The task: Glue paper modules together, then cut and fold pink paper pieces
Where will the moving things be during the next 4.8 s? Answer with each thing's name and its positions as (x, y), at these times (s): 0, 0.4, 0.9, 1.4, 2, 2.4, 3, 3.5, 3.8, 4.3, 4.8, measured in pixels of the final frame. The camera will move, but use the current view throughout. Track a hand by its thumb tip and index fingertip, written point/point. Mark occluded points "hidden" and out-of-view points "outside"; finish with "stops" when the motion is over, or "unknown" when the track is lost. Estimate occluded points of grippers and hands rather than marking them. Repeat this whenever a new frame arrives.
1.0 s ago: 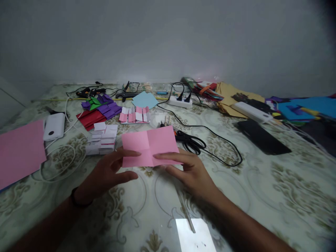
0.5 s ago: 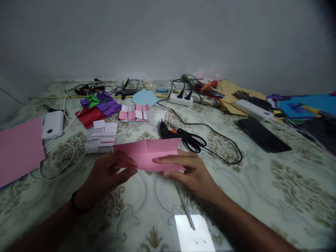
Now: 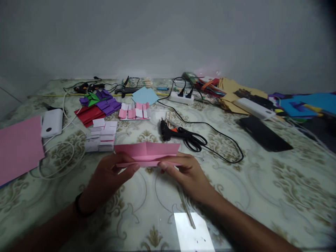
creased pink paper rectangle: (146, 154) (147, 153) (150, 151) (147, 164) (145, 170) (143, 169) (143, 169) (143, 172) (146, 172) (146, 171) (142, 171)
left hand: (137, 164)/(134, 171) (135, 163)/(129, 174) (141, 168)/(142, 172) (146, 177)/(142, 157) (150, 187)/(151, 170) (147, 179)/(141, 183) (142, 169)/(136, 182) (143, 173)/(140, 186) (145, 177)/(148, 178) (143, 175)/(150, 171) (141, 172)/(143, 174)
right hand: (158, 163)/(155, 171) (157, 159)/(155, 171) (162, 153)/(166, 138) (149, 172)/(152, 163) (148, 179)/(151, 172) (147, 174)/(152, 173) (142, 180)/(150, 175) (143, 179)/(152, 175) (145, 176)/(152, 172) (146, 173)/(153, 172) (145, 180)/(149, 177)

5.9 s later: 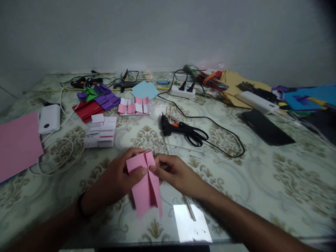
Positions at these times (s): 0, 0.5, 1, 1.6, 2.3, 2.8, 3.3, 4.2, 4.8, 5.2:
creased pink paper rectangle: (145, 182) (156, 197) (150, 171) (151, 174) (149, 168) (148, 166) (150, 170) (149, 172) (149, 180) (149, 179)
left hand: (143, 167)/(145, 160) (144, 178)/(147, 170) (135, 157)/(133, 157) (142, 165)/(145, 158) (142, 162)/(145, 158) (140, 163)/(142, 159) (140, 160)/(143, 159) (140, 162)/(142, 155) (144, 169)/(145, 168) (145, 166)/(145, 165)
right hand: (146, 169)/(157, 174) (147, 182)/(157, 181) (154, 168)/(150, 158) (156, 160)/(151, 159) (156, 161)/(152, 156) (156, 164)/(153, 159) (155, 160)/(152, 157) (155, 164)/(150, 159) (154, 169)/(147, 166) (153, 168)/(147, 165)

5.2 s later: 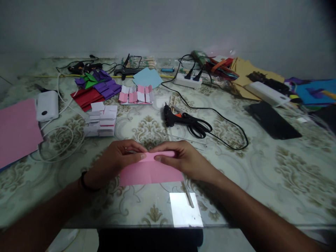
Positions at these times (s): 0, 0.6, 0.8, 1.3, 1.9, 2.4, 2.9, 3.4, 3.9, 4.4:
creased pink paper rectangle: (150, 168) (150, 168) (150, 169) (148, 169) (148, 167) (147, 163) (149, 172) (149, 166) (149, 187) (149, 190)
left hand: (147, 155)/(146, 155) (146, 159)/(147, 154) (147, 162)/(147, 154) (147, 161)/(147, 156) (146, 157)/(150, 153) (144, 153)/(142, 148) (145, 160)/(144, 150) (144, 151)/(139, 159) (148, 168)/(134, 171) (150, 171)/(137, 175)
right hand: (155, 157)/(148, 154) (155, 159)/(148, 154) (154, 160)/(147, 156) (157, 155)/(150, 155) (157, 153)/(150, 153) (157, 151)/(151, 150) (150, 160)/(149, 161) (152, 157)/(151, 157) (149, 164)/(152, 167) (146, 165)/(154, 171)

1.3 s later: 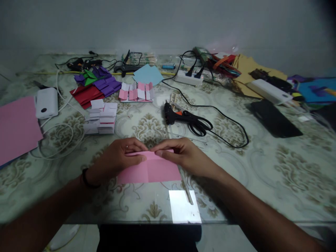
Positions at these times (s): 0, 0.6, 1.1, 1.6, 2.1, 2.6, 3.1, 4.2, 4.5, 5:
creased pink paper rectangle: (148, 167) (148, 164) (146, 161) (149, 170) (149, 163) (148, 184) (149, 187) (151, 194) (145, 186) (142, 189)
left hand: (146, 158)/(147, 154) (146, 154)/(150, 151) (144, 150)/(142, 145) (144, 157)/(144, 148) (144, 149)/(139, 157) (148, 165)/(134, 168) (149, 168)/(137, 172) (148, 167)/(134, 172) (147, 164)/(136, 171) (149, 164)/(143, 168)
right hand: (156, 153)/(150, 153) (157, 150)/(150, 150) (157, 149)/(151, 147) (150, 158)/(149, 158) (152, 154)/(151, 154) (149, 161)/(152, 165) (146, 162)/(154, 168) (152, 161)/(148, 159) (148, 165)/(150, 164) (144, 172)/(155, 168)

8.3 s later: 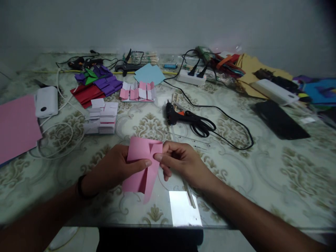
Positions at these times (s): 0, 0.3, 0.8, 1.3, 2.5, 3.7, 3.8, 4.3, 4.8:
creased pink paper rectangle: (143, 167) (142, 174) (142, 176) (141, 178) (139, 185) (146, 161) (149, 159) (152, 161) (152, 158)
left hand: (151, 163)/(134, 172) (151, 163)/(134, 173) (151, 163)/(144, 172) (150, 157)/(134, 171) (150, 165)/(128, 172) (140, 145)/(136, 147) (140, 144)/(136, 143) (144, 151)/(146, 145) (143, 148)/(144, 144)
right hand: (152, 158)/(161, 162) (151, 157)/(158, 165) (150, 160)/(162, 166) (155, 162)/(154, 157) (157, 192)/(155, 193) (151, 159)/(152, 155) (155, 154)/(153, 148) (158, 158)/(153, 147) (162, 150)/(157, 143)

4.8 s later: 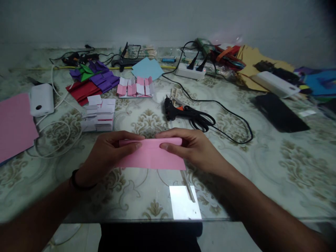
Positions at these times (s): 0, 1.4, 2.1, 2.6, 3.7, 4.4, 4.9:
creased pink paper rectangle: (150, 154) (153, 154) (156, 156) (159, 155) (155, 153) (156, 153) (159, 150)
left hand: (141, 144)/(142, 140) (142, 153)/(145, 145) (146, 154)/(150, 148) (149, 154)/(153, 152) (142, 154)/(148, 146) (143, 152)/(149, 145) (140, 152)/(157, 146)
right hand: (160, 145)/(155, 139) (156, 162)/(156, 145) (155, 190)/(160, 133) (161, 177)/(153, 144) (161, 155)/(158, 137) (161, 153)/(159, 138) (163, 149)/(161, 139)

